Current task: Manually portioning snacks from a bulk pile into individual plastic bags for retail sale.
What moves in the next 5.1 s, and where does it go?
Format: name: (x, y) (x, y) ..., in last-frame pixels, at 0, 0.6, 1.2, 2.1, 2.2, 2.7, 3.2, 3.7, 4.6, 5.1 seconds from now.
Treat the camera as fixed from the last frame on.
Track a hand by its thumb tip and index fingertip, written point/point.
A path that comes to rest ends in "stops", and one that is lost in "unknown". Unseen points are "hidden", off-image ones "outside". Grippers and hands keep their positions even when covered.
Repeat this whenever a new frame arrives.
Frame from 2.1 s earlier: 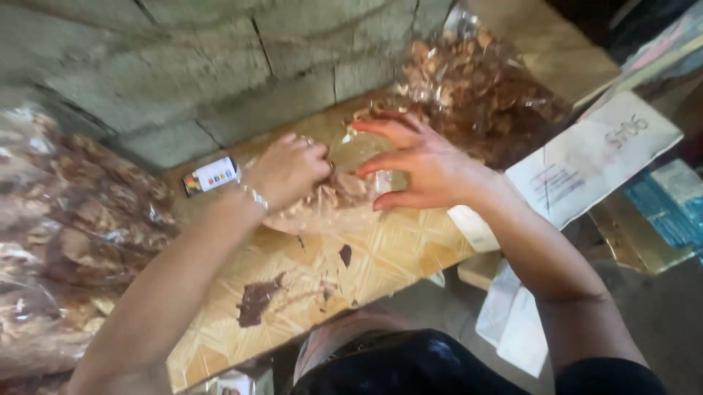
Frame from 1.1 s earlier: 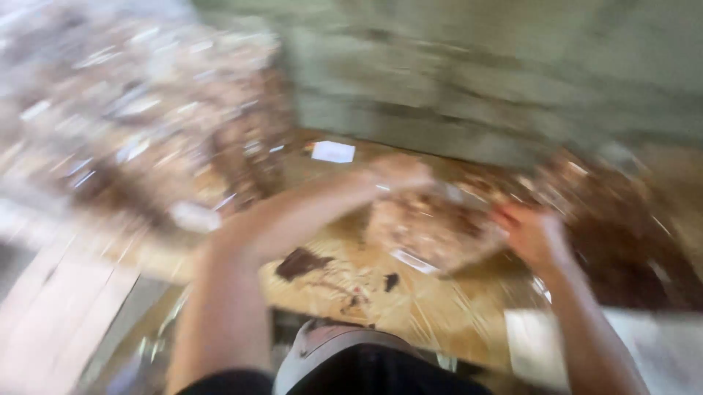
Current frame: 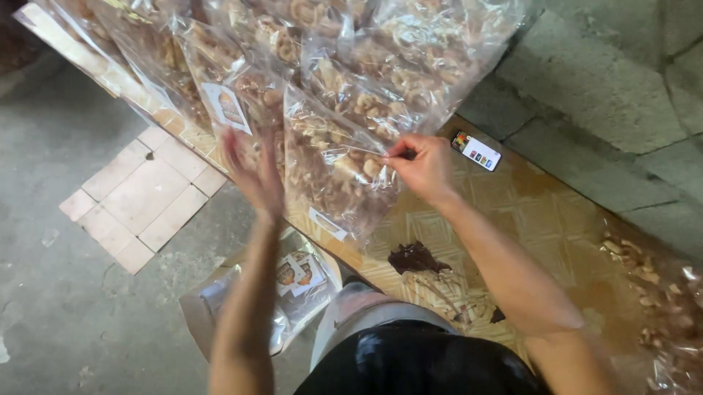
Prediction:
large filled snack bag with label: (338, 176) (341, 182) (316, 162) (453, 180) stops
large clear plastic bag: hidden hidden hidden (235, 292) (241, 292) (275, 295) (330, 330) (485, 330) (618, 321) (633, 270)
left hand: (280, 142)/(245, 132) (326, 193)/(292, 196) (302, 179)/(277, 167) (255, 315)/(246, 313) (262, 309)/(257, 311) (294, 317)/(282, 317) (321, 328)/(315, 319) (513, 304)/(500, 275) (584, 372)/(578, 365) (629, 209)/(622, 206)
right hand: (389, 167)/(390, 161) (404, 168)/(407, 158) (480, 263)/(487, 250) (388, 344)/(382, 333) (379, 345)/(374, 335) (296, 343)/(294, 321) (339, 309)/(335, 303) (562, 299)/(566, 287) outside outside

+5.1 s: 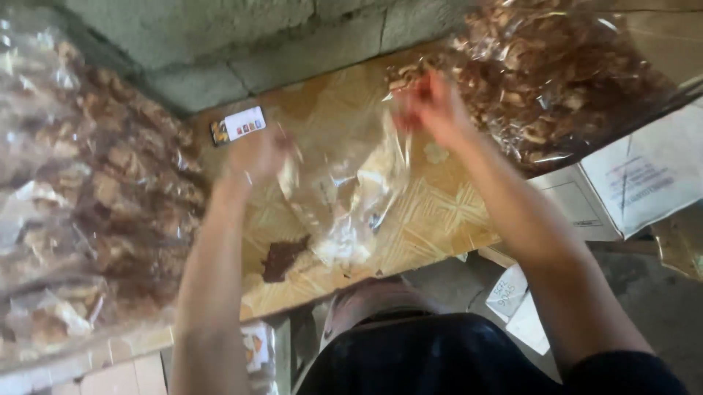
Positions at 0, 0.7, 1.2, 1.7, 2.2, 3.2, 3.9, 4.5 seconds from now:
large clear plastic bag: (343, 192) (348, 195) (348, 192) (330, 163) (330, 163) (330, 163) (330, 163) (355, 198)
bunch of small snack packets: (412, 79) (412, 79) (412, 79) (454, 109) (483, 87) (492, 93) (442, 121) (476, 217)
left hand: (292, 154)/(291, 151) (349, 253)/(350, 252) (359, 200)/(336, 175) (414, 123)/(413, 97) (381, 71)/(373, 60) (441, 96)/(428, 88) (391, 109)/(397, 106) (413, 226)/(394, 210)
right hand: (406, 98)/(412, 101) (431, 227)/(431, 224) (420, 206)/(418, 180) (431, 131)/(450, 103) (463, 112)/(477, 103) (483, 106)/(491, 111) (447, 130)/(447, 125) (477, 236)/(473, 229)

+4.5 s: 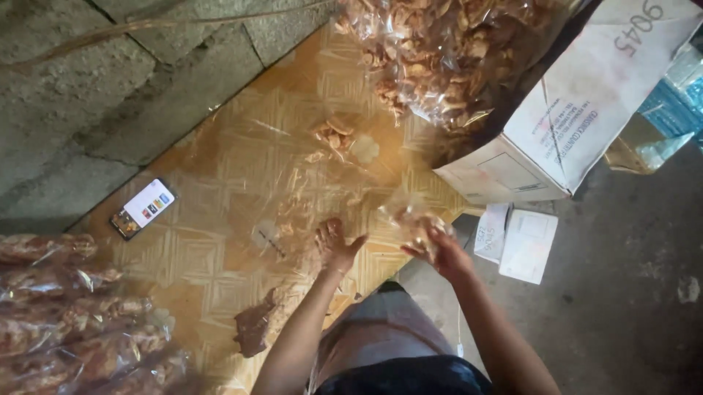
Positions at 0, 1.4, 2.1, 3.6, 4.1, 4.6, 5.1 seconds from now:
large clear plastic bag: (302, 219) (289, 207) (313, 235) (343, 255) (346, 245) (333, 228) (322, 243)
bunch of small snack packets: (415, 223) (331, 237) (326, 232) (318, 215) (310, 213) (292, 200) (281, 218)
bunch of small snack packets: hidden hidden hidden hidden hidden (425, 74) (406, 73)
left hand: (368, 230)/(343, 218) (312, 225)/(296, 238) (356, 199)/(343, 195) (333, 263)/(317, 247) (313, 240)/(337, 194) (303, 226)/(312, 190) (333, 198)/(338, 149)
right hand: (429, 230)/(424, 219) (331, 245)/(325, 221) (319, 249)/(314, 224) (335, 207)/(319, 199) (328, 233)/(324, 200) (436, 291)/(424, 277) (376, 107)/(398, 58)

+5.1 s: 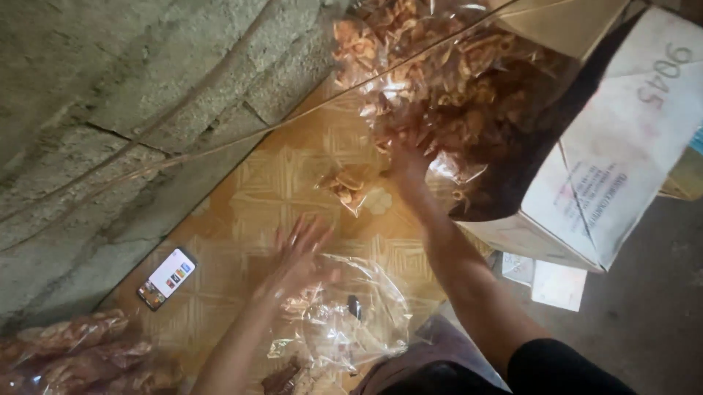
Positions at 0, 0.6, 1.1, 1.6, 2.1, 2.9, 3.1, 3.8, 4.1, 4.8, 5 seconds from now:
large clear plastic bag: (335, 309) (335, 309) (335, 309) (335, 309) (335, 309) (335, 309) (335, 309) (331, 325) (331, 310) (314, 285) (316, 295)
bunch of small snack packets: (294, 296) (294, 296) (294, 296) (294, 296) (294, 296) (294, 296) (294, 296) (294, 296) (292, 303) (252, 321) (252, 321)
bunch of small snack packets: (401, 137) (386, 161) (352, 198) (381, 219) (412, 232) (406, 286) (435, 311) (399, 370) outside (283, 361) (258, 376)
left hand: (335, 278)/(336, 226) (317, 159)/(300, 146) (315, 189)/(326, 182) (369, 199)/(349, 188) (366, 178)/(341, 165) (368, 277)/(368, 257) (378, 348)/(369, 318) outside/(401, 393) (299, 347)/(303, 341) outside outside
right hand: (372, 176)/(391, 125) (396, 157)/(408, 158) (361, 191)/(365, 189) (386, 214)/(381, 208) (415, 225)/(414, 222) (425, 260)/(416, 261) (468, 309)/(454, 300) (423, 369)/(420, 344) (386, 378)/(381, 365) (293, 348)/(293, 322) (269, 357)/(266, 321)

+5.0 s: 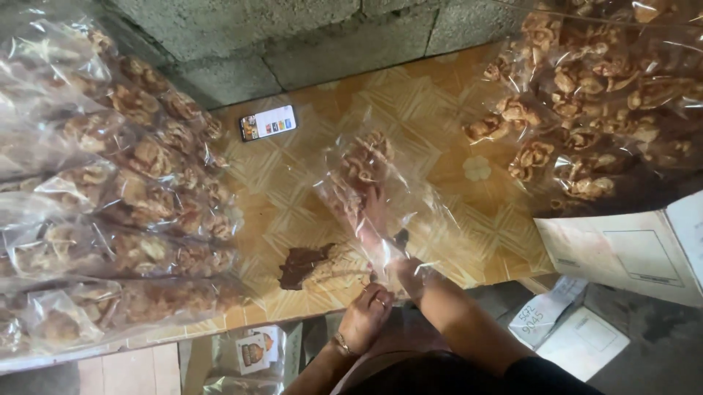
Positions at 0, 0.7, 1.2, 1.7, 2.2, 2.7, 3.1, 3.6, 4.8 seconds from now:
large clear plastic bag: (376, 208) (378, 219) (382, 229) (376, 222) (381, 224) (380, 219) (375, 217) (358, 209) (366, 208)
bunch of small snack packets: (368, 156) (368, 156) (383, 160) (380, 150) (377, 153) (378, 154) (378, 157) stops
bunch of small snack packets: (346, 197) (335, 202) (328, 185) stops
bunch of small snack packets: hidden hidden hidden hidden hidden hidden (495, 130) (495, 130) (491, 187)
left hand: (388, 298)/(385, 300) (415, 327)/(421, 317) (389, 186)/(395, 160) (394, 186)/(399, 152) (396, 183)/(399, 151) (399, 184)/(402, 154) (401, 182)/(403, 153) (400, 188)/(409, 161) (524, 125)/(530, 106)
right hand: (334, 211)/(353, 181) (334, 209)/(333, 185) (389, 225)/(382, 208) (409, 171)/(404, 162) (389, 200)/(393, 188) (351, 216)/(354, 218) (338, 223)/(344, 227) (357, 215)/(351, 223) (500, 194)/(518, 189)

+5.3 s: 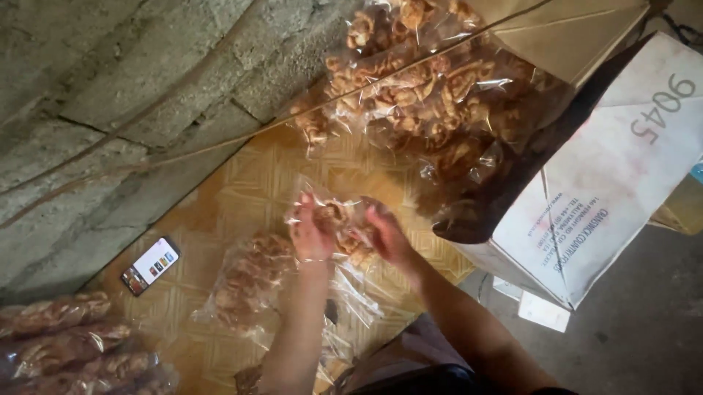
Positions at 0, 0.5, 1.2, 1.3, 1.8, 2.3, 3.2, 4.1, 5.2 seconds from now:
large clear plastic bag: (286, 291) (286, 291) (286, 291) (286, 291) (275, 293) (280, 326) (302, 334) (297, 312) (296, 277)
bunch of small snack packets: (343, 219) (374, 220) (377, 271) (375, 281) (433, 317) (390, 331) (323, 301) (306, 287) hidden
small clear snack packet: hidden hidden hidden hidden (418, 215) (418, 215) (418, 215) (418, 215) (367, 207)
left hand: (304, 196)/(308, 199) (353, 247)/(327, 235) (359, 261)/(356, 258) (359, 274)/(361, 271) (366, 331)/(346, 317) (344, 370)/(344, 361) (304, 329)/(311, 278) (318, 314)/(324, 273) (336, 115)/(312, 100)
right hand: (354, 229)/(364, 202) (385, 232)/(384, 228) (405, 293)/(397, 281) (403, 309)/(392, 279) (455, 356)/(449, 312) (408, 372)/(401, 332) (322, 343)/(316, 317) (363, 315)/(353, 293) (384, 212)/(391, 198)

